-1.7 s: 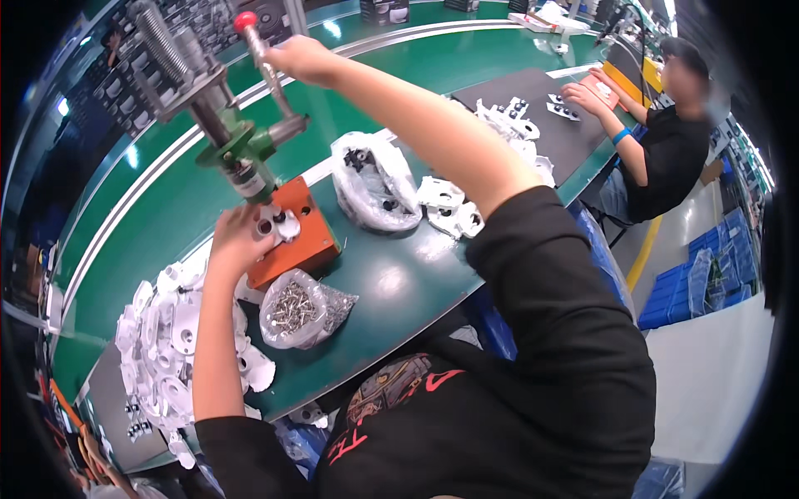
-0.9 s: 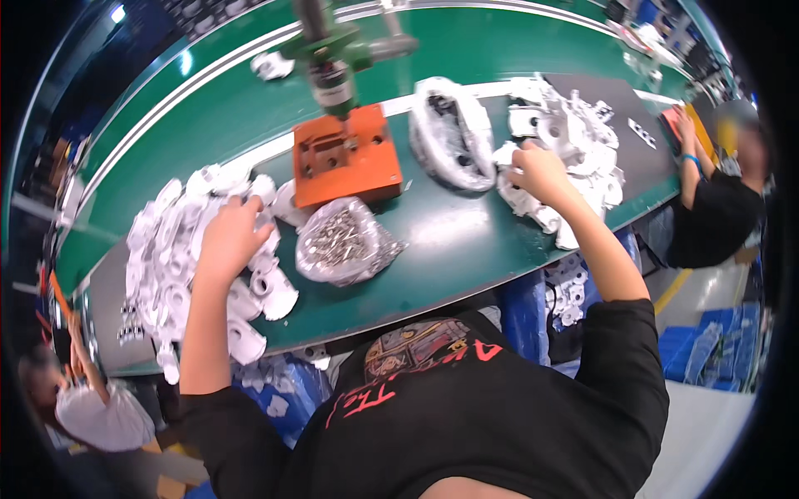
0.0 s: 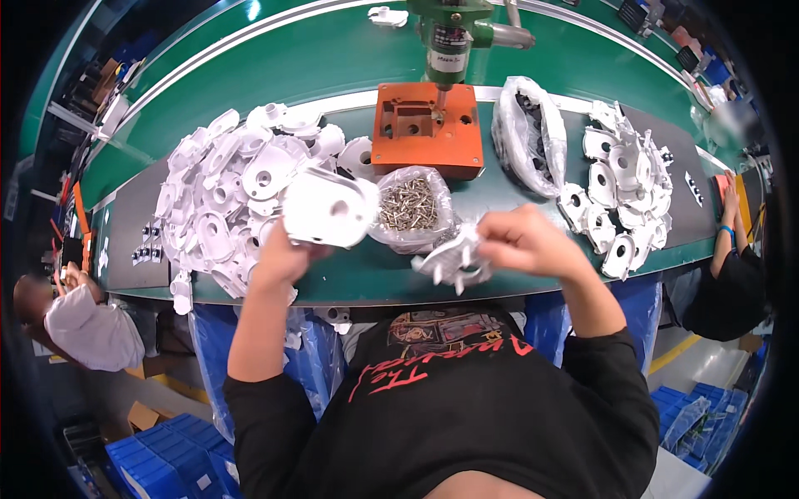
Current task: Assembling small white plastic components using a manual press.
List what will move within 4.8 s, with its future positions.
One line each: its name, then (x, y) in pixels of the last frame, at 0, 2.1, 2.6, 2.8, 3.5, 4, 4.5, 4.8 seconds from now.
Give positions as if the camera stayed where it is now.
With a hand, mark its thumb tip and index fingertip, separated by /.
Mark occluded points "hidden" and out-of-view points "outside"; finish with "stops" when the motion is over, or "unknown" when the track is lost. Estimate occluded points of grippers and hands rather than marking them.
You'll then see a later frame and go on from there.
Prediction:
white plastic housing with tube: (330, 207) (409, 121) (408, 112) (412, 113) (405, 111) (412, 115) stops
white plastic plate with pegs: (454, 258) (426, 122) (429, 124) (429, 125) (429, 125) (438, 127) stops
small black plastic insert: hidden hidden hidden (516, 123) (464, 117) (463, 115) (442, 117) (438, 115)
left hand: (320, 213)/(322, 192) (395, 136)/(398, 121) (405, 134)/(409, 121) (398, 132)/(402, 112) (394, 133)/(390, 113) (402, 137)/(398, 122) (416, 155)/(410, 132) (416, 149)/(409, 129)
right hand: (486, 240)/(489, 240) (538, 151)/(540, 153) (540, 142)/(543, 142) (519, 120)/(519, 116) (471, 111)/(469, 113) (468, 108)/(466, 110) (448, 109)/(448, 110) (444, 110)/(443, 111)

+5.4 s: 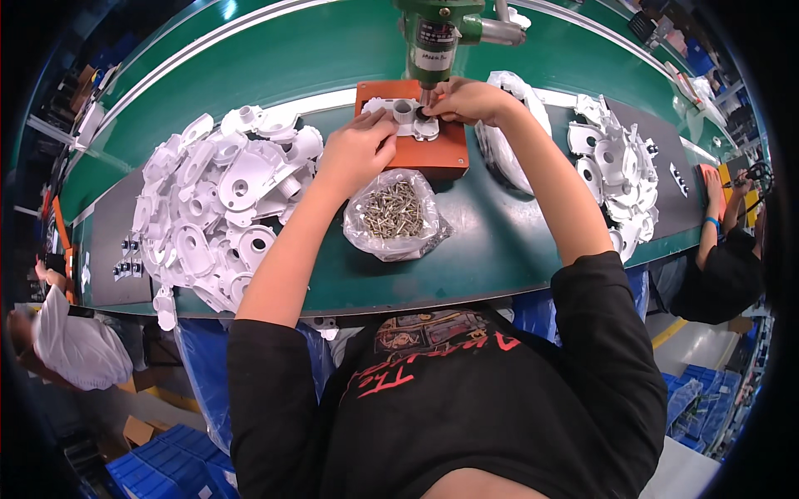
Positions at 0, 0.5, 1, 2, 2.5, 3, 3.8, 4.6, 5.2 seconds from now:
right hand: (423, 109)/(430, 110) (420, 115)/(435, 116) (518, 128)/(516, 115) (483, 123)/(483, 114) (480, 128)/(472, 116) (481, 126)/(475, 112) (480, 129)/(478, 123) (481, 105)/(481, 108) (434, 101)/(429, 103)

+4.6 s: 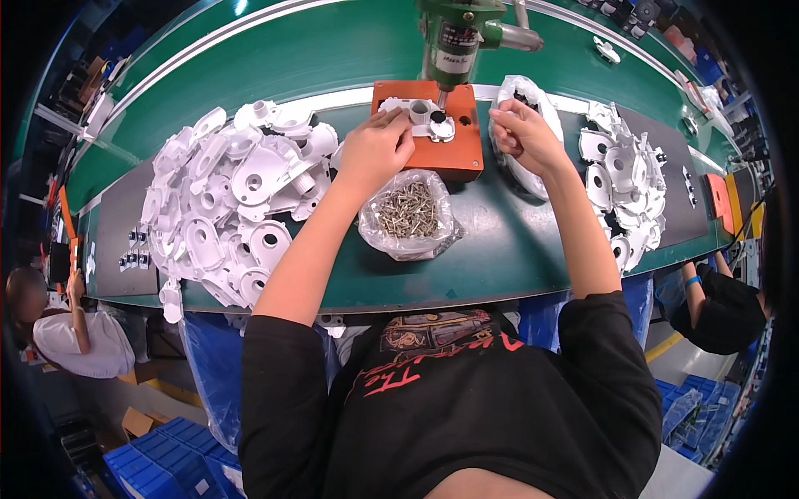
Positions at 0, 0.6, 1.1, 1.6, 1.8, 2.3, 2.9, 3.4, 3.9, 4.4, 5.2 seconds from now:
press lever with red knob: (522, 14) (522, 14) (522, 14) (522, 14) (522, 14) (522, 14) (516, 4) (543, 108) (506, 6) (525, 20) (525, 20)
white plastic housing with tube: (416, 115) (410, 116) (409, 117) (402, 118) (412, 114) (397, 110) (405, 109) (413, 105) (435, 114) (359, 49) (359, 49)
white plastic plate with pegs: (441, 130) (432, 131) (426, 132) (418, 133) (432, 130) (398, 112) (424, 116) (440, 110) (462, 130) (365, 58) (365, 58)
left hand: (407, 130)/(405, 125) (406, 133)/(406, 122) (406, 131)/(407, 122) (405, 133)/(405, 123) (407, 132)/(407, 124) (409, 134)/(410, 120) (407, 133)/(408, 120) (400, 136)/(401, 123) (421, 124)/(410, 95) (331, 84)/(310, 70) (274, 155)/(281, 137)
right hand: (496, 108)/(497, 111) (450, 103)/(445, 104) (444, 106)/(438, 103) (436, 112)/(447, 103) (437, 112)/(452, 99) (469, 100)/(470, 96) outside (487, 227)/(536, 210) outside (569, 199)/(585, 188) (579, 163)/(582, 149)

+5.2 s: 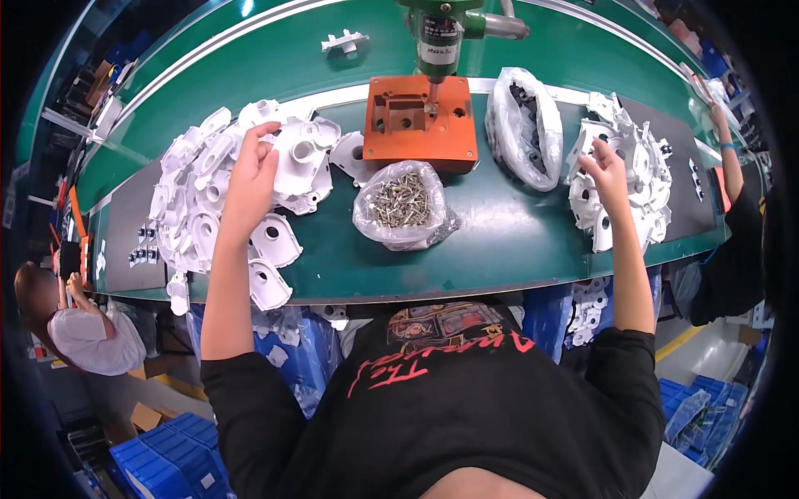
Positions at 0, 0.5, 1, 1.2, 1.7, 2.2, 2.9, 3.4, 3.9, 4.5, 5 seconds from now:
white plastic housing with tube: (297, 156) (399, 193) (383, 179) (384, 169) (375, 176) (393, 175) (402, 138) (421, 104) (416, 105) (412, 109) hidden
white plastic plate with pegs: (589, 147) (433, 179) (411, 195) (410, 197) (405, 199) (421, 191) (425, 144) (439, 111) (435, 114) (438, 120) hidden
small black plastic insert: hidden hidden hidden hidden hidden hidden hidden hidden (527, 98) (448, 97) (433, 109)
left hand: (273, 150)/(280, 134) (349, 165)/(380, 148) (355, 182)/(381, 153) (367, 169)/(380, 152) (355, 171)/(372, 159) (378, 177)/(401, 164) (405, 169)/(382, 141) (406, 124)/(407, 113) (412, 127)/(406, 117) (410, 129)/(407, 121) unknown
right hand: (578, 153)/(581, 139) (433, 205)/(421, 139) (406, 218)/(407, 164) (406, 216)/(416, 174) (397, 218)/(426, 204) (409, 206)/(434, 201) (445, 161)/(432, 170) (516, 99)/(512, 94) (526, 97)/(528, 95) (451, 96)/(448, 88) (442, 113)/(443, 105)

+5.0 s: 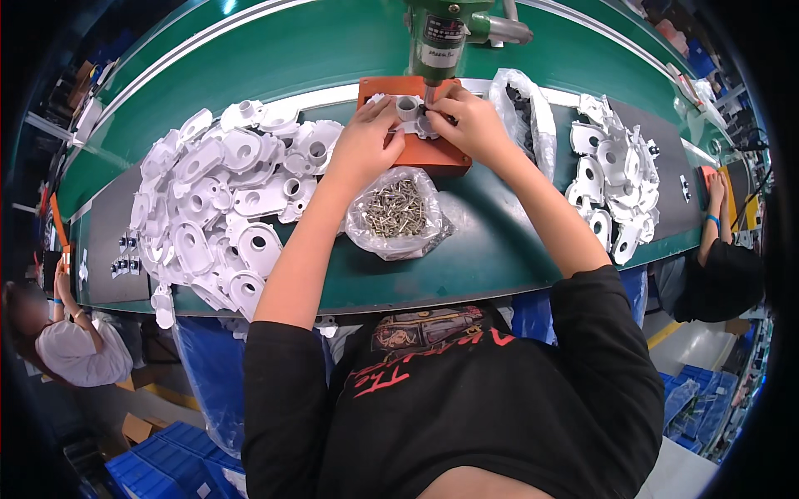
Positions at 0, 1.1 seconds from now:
right hand: (434, 115)/(435, 107) (473, 103)/(460, 103)

